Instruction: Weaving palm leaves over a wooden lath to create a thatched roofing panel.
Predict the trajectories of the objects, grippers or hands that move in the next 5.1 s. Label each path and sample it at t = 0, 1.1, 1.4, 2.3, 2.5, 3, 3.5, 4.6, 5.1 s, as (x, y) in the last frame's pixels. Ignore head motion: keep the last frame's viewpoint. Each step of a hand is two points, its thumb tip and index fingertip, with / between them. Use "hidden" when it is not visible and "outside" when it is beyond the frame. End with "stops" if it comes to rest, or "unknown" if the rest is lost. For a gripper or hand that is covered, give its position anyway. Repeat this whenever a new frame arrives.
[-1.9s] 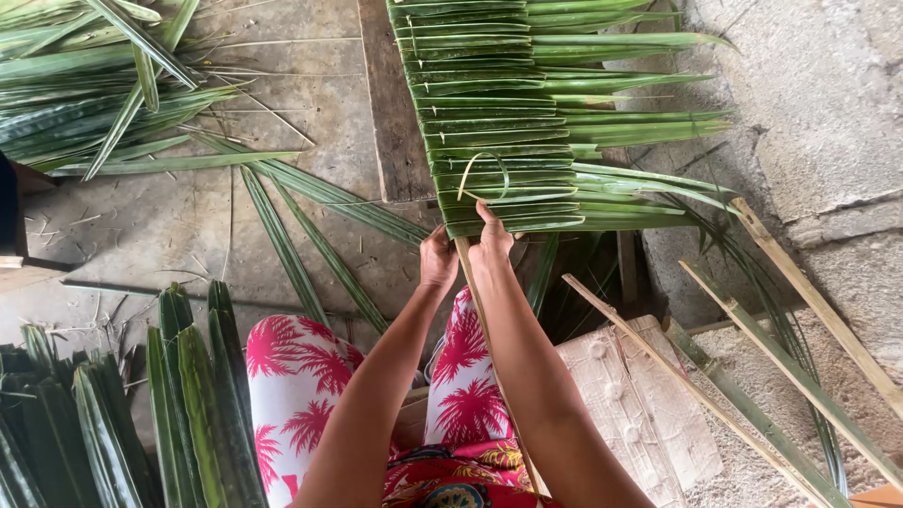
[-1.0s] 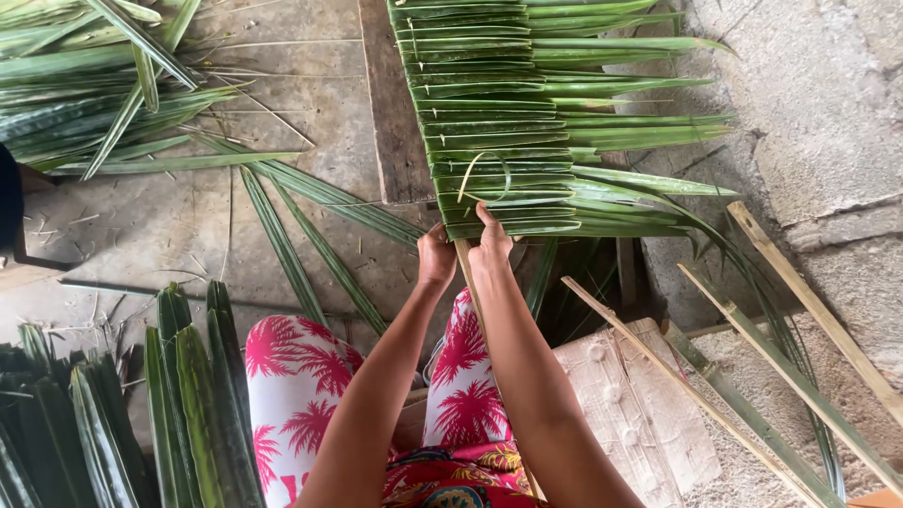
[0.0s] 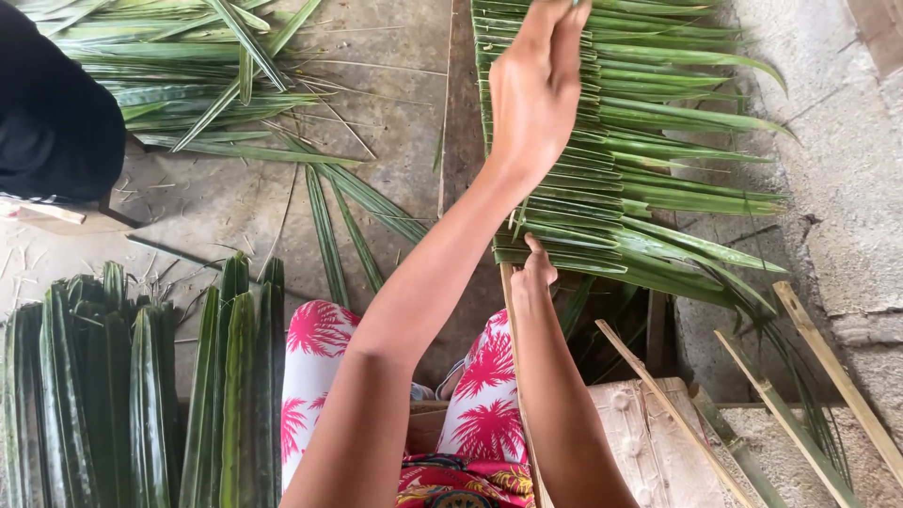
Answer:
woven palm thatch panel on a lath: (586, 141) (575, 147) (574, 147) (569, 153) (566, 153) (567, 149) (567, 143) (556, 143) (560, 141)
thin stitching strip: (522, 214) (540, 170) (545, 162) (532, 184) (531, 186) (535, 198) (542, 214) (578, 149) (578, 149)
left hand: (572, 23)/(582, 8) (520, 203)/(519, 207) (498, 196)/(515, 189) (510, 280)/(522, 289) (512, 286)/(522, 294) (520, 295)/(531, 302) (530, 295)/(541, 305) (435, 328)/(441, 334) (431, 318)/(437, 323)
right hand: (524, 232)/(539, 252) (526, 234)/(531, 256) (526, 231)/(529, 251) (520, 229)/(535, 256) (521, 225)/(537, 253) (521, 229)/(536, 252) (516, 216)/(539, 254) (517, 269)/(499, 271) (541, 289)/(517, 289)

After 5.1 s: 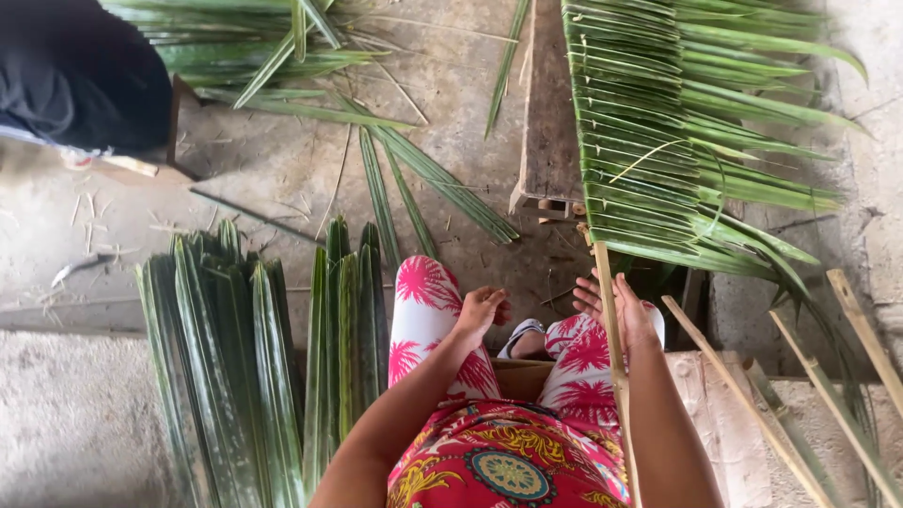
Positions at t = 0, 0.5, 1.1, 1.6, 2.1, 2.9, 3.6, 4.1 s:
woven palm thatch panel on a lath: (656, 130) (663, 147) (661, 153) (656, 158) (657, 144) stops
single long palm leaf: hidden hidden hidden hidden hidden (202, 358) (213, 376) (238, 373)
left hand: (507, 291)/(510, 295) (494, 304)/(503, 297) (343, 365)/(333, 372) (325, 370)/(316, 369) (374, 350)/(335, 328) (230, 376)/(186, 385) (202, 390)/(232, 387) (233, 376)/(218, 383)
right hand: (621, 271)/(592, 269) (642, 266)/(606, 258) (632, 260)/(602, 255) (636, 272)/(613, 263) (630, 278)/(630, 273) (626, 287)/(622, 281) stops

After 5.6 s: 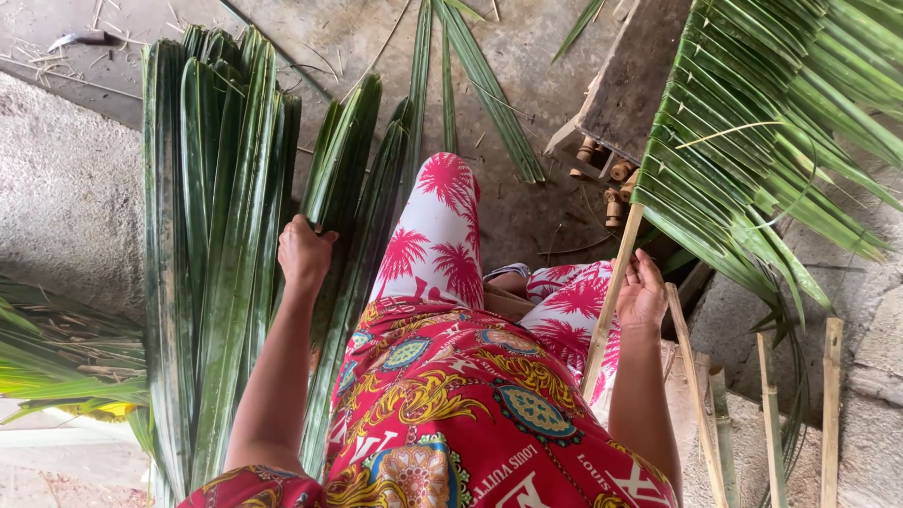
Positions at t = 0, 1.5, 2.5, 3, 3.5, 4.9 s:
woven palm thatch panel on a lath: (745, 127) (744, 129) (760, 123) (760, 139) (756, 147) (761, 173)
pair of long palm leaves: (336, 176) (285, 187) (578, 161) (570, 226) (568, 205) (525, 211)
left hand: (335, 234)/(313, 233) (304, 211)/(291, 218) (673, 235)/(669, 220) (632, 270)/(645, 255) (659, 279)/(674, 228) (621, 244)/(647, 239)
right hand: (646, 259)/(644, 251) (661, 246)/(670, 235) (622, 270)/(628, 249) (656, 299)/(683, 246) (648, 274)/(666, 239) (604, 252)/(609, 251)

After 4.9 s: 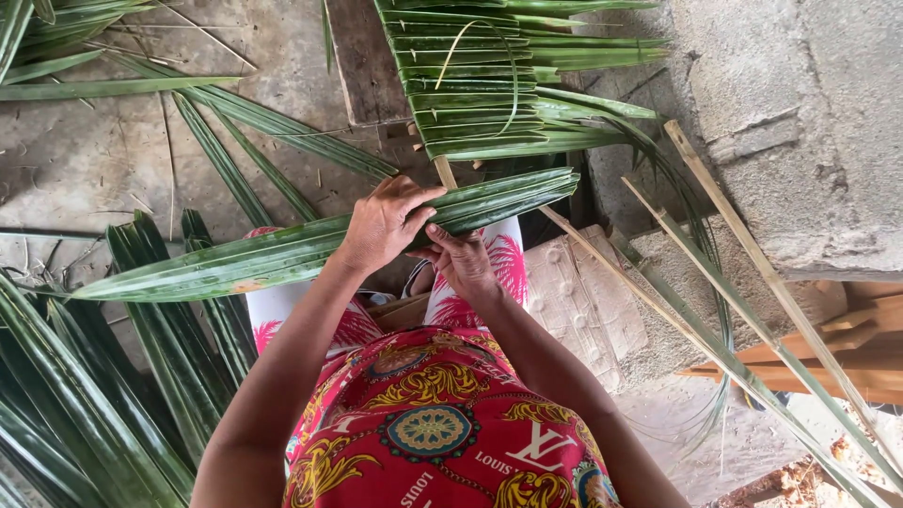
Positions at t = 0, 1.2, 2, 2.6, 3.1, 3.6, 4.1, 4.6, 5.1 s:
woven palm thatch panel on a lath: (487, 78) (487, 78) (487, 78) (488, 71) (485, 72) (480, 65) (473, 54) stops
pair of long palm leaves: (332, 243) (333, 242) (321, 233) (336, 213) (338, 215) (333, 208) (324, 194) stops
left hand: (430, 210)/(444, 193) (442, 213)/(456, 195) (450, 207)/(450, 186) (446, 214)/(448, 179) (440, 209)/(445, 176) (442, 204)/(449, 168) (429, 190)/(438, 154) (428, 191)/(437, 156) (408, 171)/(405, 163)
right hand: (426, 225)/(431, 220) (432, 219)/(436, 219) (464, 198)/(456, 206) (478, 171)/(478, 183) (470, 169)/(472, 180) (467, 166)/(473, 178) (454, 152)/(461, 164) stops

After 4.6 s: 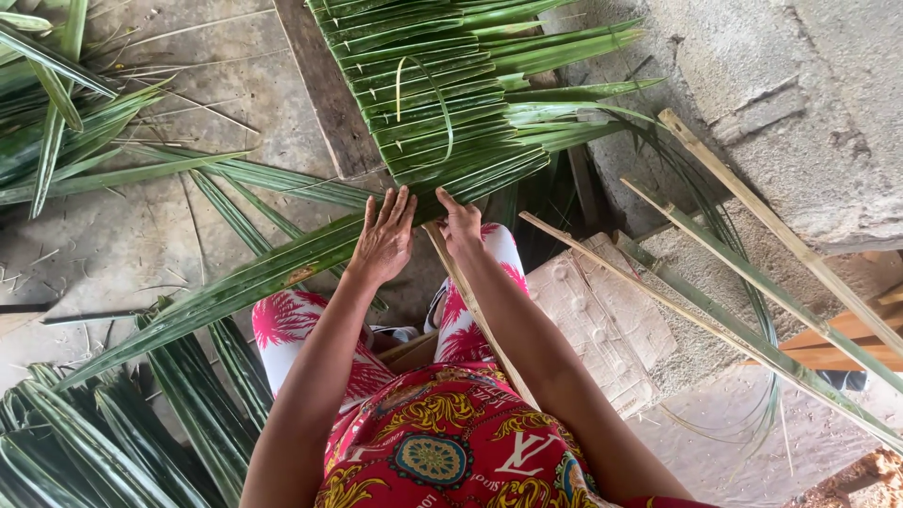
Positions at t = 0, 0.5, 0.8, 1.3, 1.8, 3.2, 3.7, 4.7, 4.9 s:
pair of long palm leaves: (317, 251) (315, 253) (317, 253) (321, 255) (448, 193) (478, 175) (474, 183) (471, 191) (469, 191)
left hand: (412, 233)/(414, 198) (392, 215)/(388, 208) (394, 223)/(386, 221) (389, 224)/(389, 226) (426, 195)/(412, 214) (416, 190)/(410, 206) (414, 189)/(410, 205) (411, 219)/(428, 221) (405, 216)/(427, 224)
right hand: (431, 186)/(445, 195) (430, 190)/(445, 200) (430, 191)/(446, 203) (433, 193)/(449, 205) (431, 194)/(446, 206) (479, 169)/(491, 175) (483, 163)/(485, 182) (485, 177)/(491, 194) (482, 178)/(489, 196)

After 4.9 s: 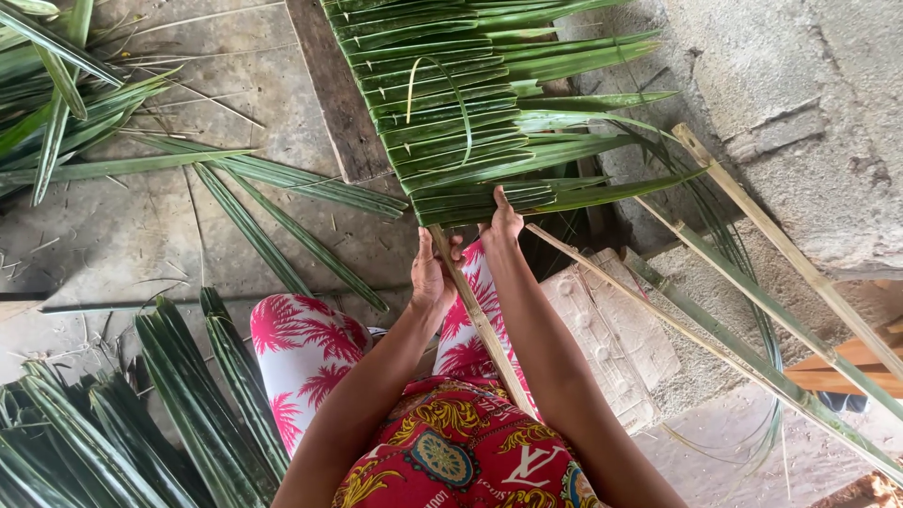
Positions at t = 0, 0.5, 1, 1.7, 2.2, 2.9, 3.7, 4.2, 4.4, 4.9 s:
thin stitching strip: (423, 58) (423, 58) (423, 58) (423, 58) (423, 58) (423, 58) (403, 93) (434, 129) (442, 150) (428, 166)
pair of long palm leaves: (484, 200) (481, 196) (479, 192) (477, 186) (483, 182) (477, 182) (479, 192) (485, 188) stops
left hand: (422, 227)/(444, 235) (416, 226)/(444, 229) (399, 201)/(411, 217) (417, 188)/(413, 206) (417, 188)/(417, 205) (394, 136)/(391, 128) (407, 165)/(402, 166) (425, 180)/(421, 179) (423, 187)/(421, 184) (427, 190)/(421, 190)
right hand: (499, 188)/(504, 206) (494, 184)/(500, 201) (495, 179)/(501, 192) (490, 169)/(494, 183) (463, 177)/(464, 197) (431, 187)/(451, 201) (433, 197)/(452, 210) (428, 188)/(441, 196) (431, 191)/(442, 201) (428, 183)/(443, 198)

